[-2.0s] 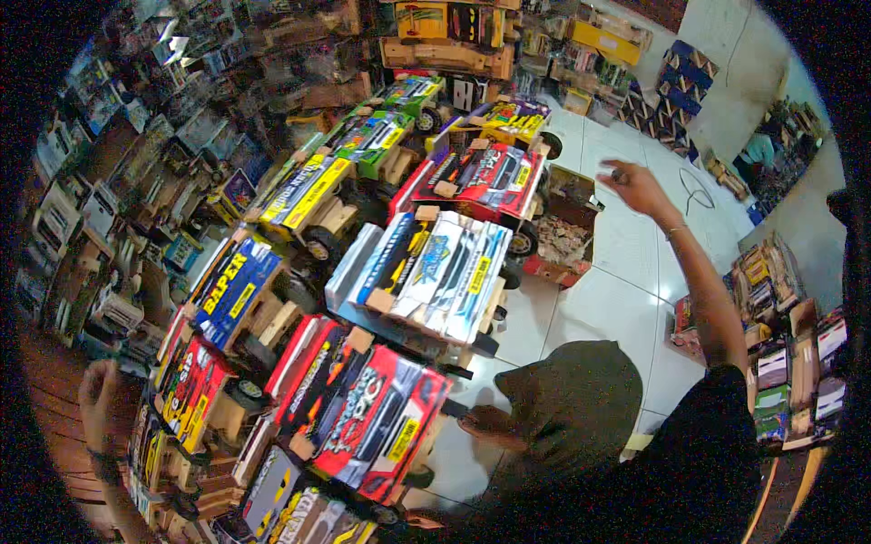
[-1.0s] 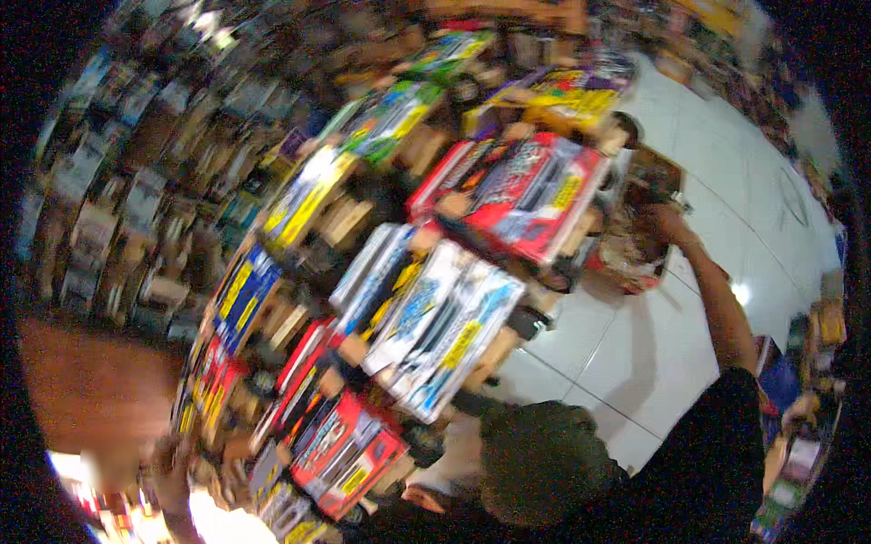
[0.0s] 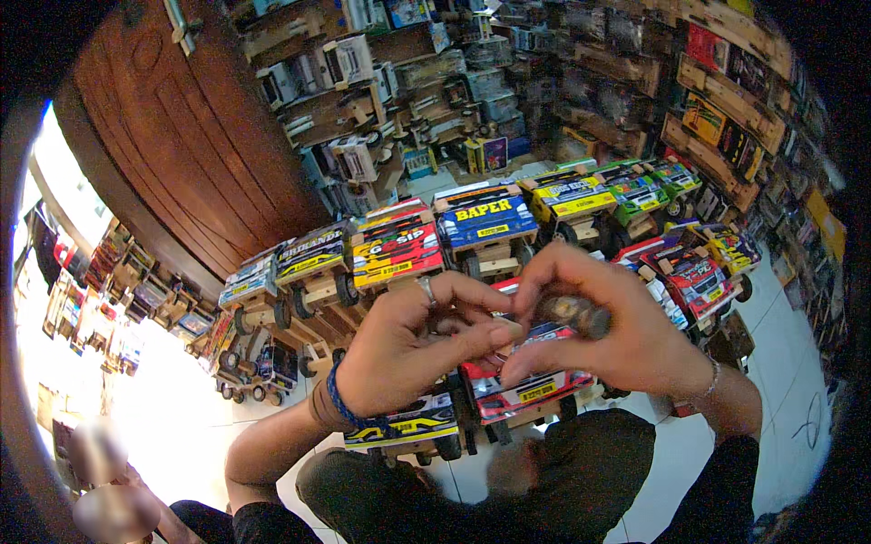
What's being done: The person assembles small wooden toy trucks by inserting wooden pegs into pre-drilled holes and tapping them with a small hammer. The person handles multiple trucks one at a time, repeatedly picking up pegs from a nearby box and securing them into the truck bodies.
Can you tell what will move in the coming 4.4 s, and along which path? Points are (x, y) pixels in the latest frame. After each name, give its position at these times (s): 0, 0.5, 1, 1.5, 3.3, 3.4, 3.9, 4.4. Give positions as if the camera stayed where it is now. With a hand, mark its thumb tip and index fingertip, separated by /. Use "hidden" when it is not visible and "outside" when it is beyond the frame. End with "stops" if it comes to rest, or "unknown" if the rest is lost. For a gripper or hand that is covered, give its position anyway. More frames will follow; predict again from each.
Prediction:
small hammer with wooden handle: (577, 317) (714, 354) (699, 333) (699, 354) (691, 335) (683, 334) (672, 340) (667, 344)
small square wooden piece: (512, 330) (475, 336) (446, 340) (424, 342) (443, 362) stops
left hand: (498, 336)/(499, 304) (384, 346)/(384, 338) (424, 357)/(421, 340) (418, 338)/(433, 323) (436, 362)/(445, 354) (436, 361)/(446, 353) (439, 348)/(450, 348) (439, 343)/(448, 345)
right hand: (519, 366)/(525, 304) (770, 259)/(755, 245) (662, 336)/(655, 331) (655, 348)/(651, 340) (657, 342)/(650, 322) (648, 346)/(643, 326) (633, 352)/(633, 334) (624, 361)/(625, 340)

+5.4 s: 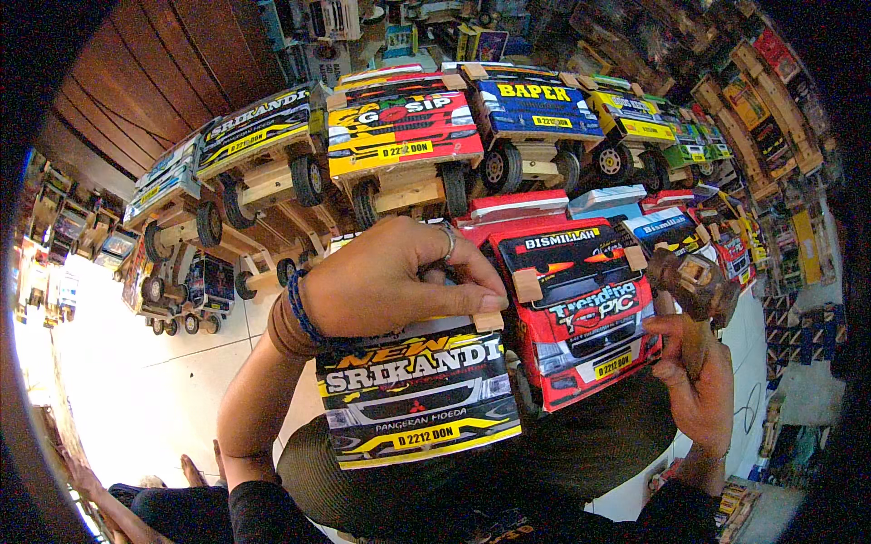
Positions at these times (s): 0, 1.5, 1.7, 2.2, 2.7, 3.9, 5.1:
small hammer with wooden handle: (695, 333) (547, 338) (573, 317) (703, 278) (803, 357) hidden (736, 340)
left hand: (489, 305)/(489, 293) (475, 307)/(486, 289) (478, 301)/(484, 280) (481, 298)/(485, 285) (440, 279)/(432, 265) (400, 357)/(399, 289) (372, 297)/(354, 251)
right hand: (649, 368)/(656, 326) (618, 391)/(583, 327) (628, 380)/(601, 311) (709, 351)/(723, 276) (826, 322)/(827, 315) (705, 307)/(706, 308) (739, 313)/(738, 312)

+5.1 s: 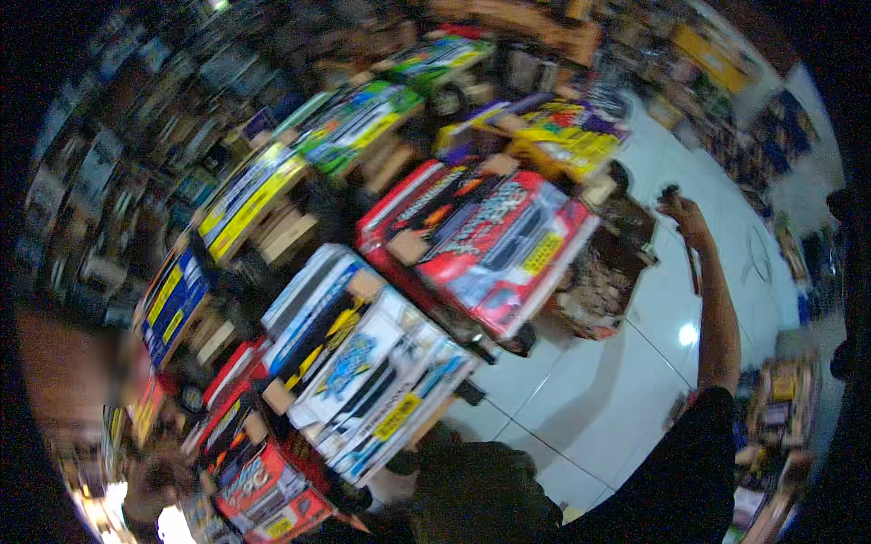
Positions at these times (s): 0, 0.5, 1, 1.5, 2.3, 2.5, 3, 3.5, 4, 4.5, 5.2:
small hammer with wooden handle: (686, 238) (653, 291) outside outside (576, 476) (727, 208) (661, 213) (657, 246) (649, 238) (678, 239) (668, 193)
left hand: (179, 489)/(176, 458) (206, 511)/(202, 465) (149, 535)/(159, 513) (128, 521)/(139, 499) (267, 511)/(260, 402) (233, 517)/(222, 443) (123, 452)/(126, 430) (126, 436)/(130, 415) (148, 451)/(154, 435) (152, 450)/(156, 430) (226, 496)/(216, 458)
right hand: (670, 206)/(670, 202) (485, 384)/(485, 330) outside outside/(151, 541) (540, 426)/(539, 396) (711, 157)/(715, 142) (649, 208)/(655, 210) (636, 220)/(638, 222) (625, 222)/(630, 219) (656, 213)/(655, 215) (619, 224)/(560, 174)

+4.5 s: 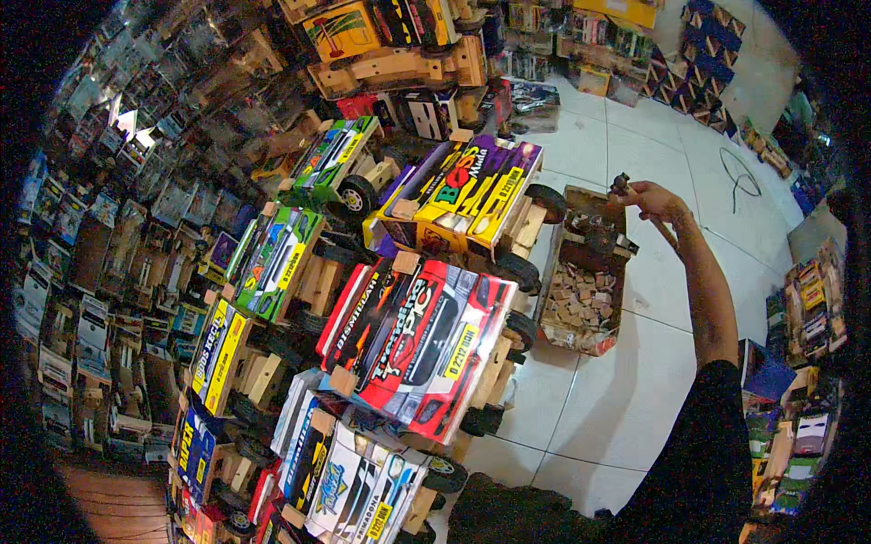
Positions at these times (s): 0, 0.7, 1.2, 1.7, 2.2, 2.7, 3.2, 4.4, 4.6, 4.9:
small hammer with wooden handle: (649, 214) (513, 322) outside outside outside outside outside outside outside outside
small square wooden piece: hidden (407, 363) outside outside outside outside outside outside stops
right hand: (617, 199)/(617, 200) (444, 396)/(395, 329) outside outside outside outside (217, 501)/(211, 395) outside outside outside

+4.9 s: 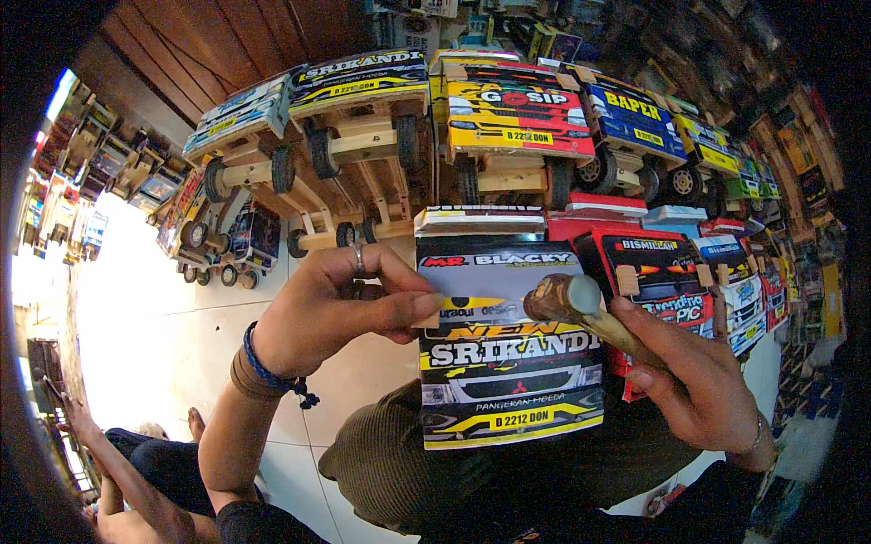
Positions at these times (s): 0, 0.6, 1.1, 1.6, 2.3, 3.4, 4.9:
small hammer with wooden handle: (612, 330) (616, 304) (592, 308) (558, 324) (552, 329) (544, 336) (563, 312)
right hand: (636, 388)/(623, 311) (646, 366)/(627, 289) (635, 366)/(608, 297) (618, 381)/(583, 305) (619, 384)/(578, 319) (617, 388)/(572, 332) (636, 385)/(576, 330)

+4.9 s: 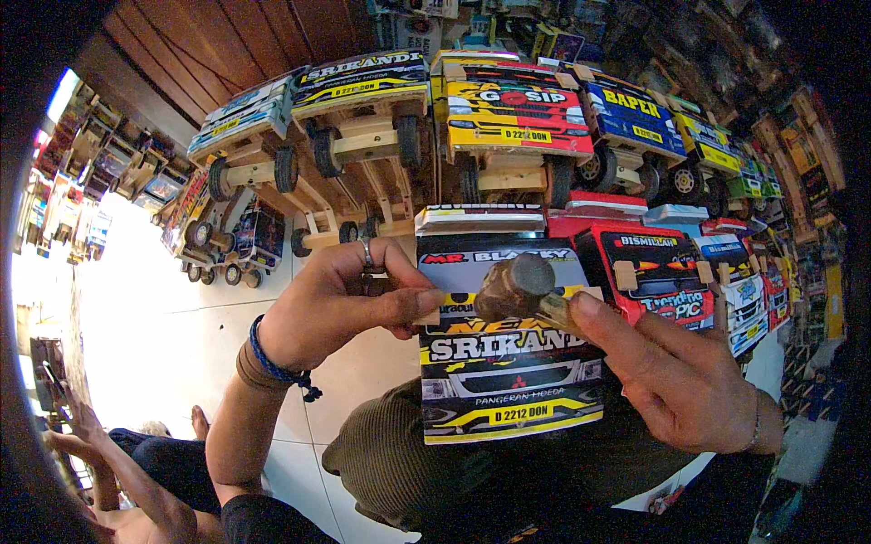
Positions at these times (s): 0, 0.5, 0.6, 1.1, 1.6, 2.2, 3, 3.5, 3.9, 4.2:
small hammer with wooden handle: (561, 309) (604, 278) (733, 248) (805, 364) (740, 447) (724, 389) (738, 402) (829, 388) (790, 425) (752, 440)
small square wooden piece: (427, 311) (426, 313) (423, 312) (379, 318) stops
left hand: (427, 299)/(423, 297) (426, 300)/(416, 297) (424, 298)/(415, 292) (378, 258)/(380, 266) (340, 194)/(360, 199) (286, 144)/(304, 158) (479, 107)/(465, 136) (807, 383)/(825, 299) (809, 337)/(820, 282) (455, 8)/(467, 16)
right hand: (634, 382)/(572, 326) (659, 352)/(642, 269) (713, 327)/(727, 241) unknown

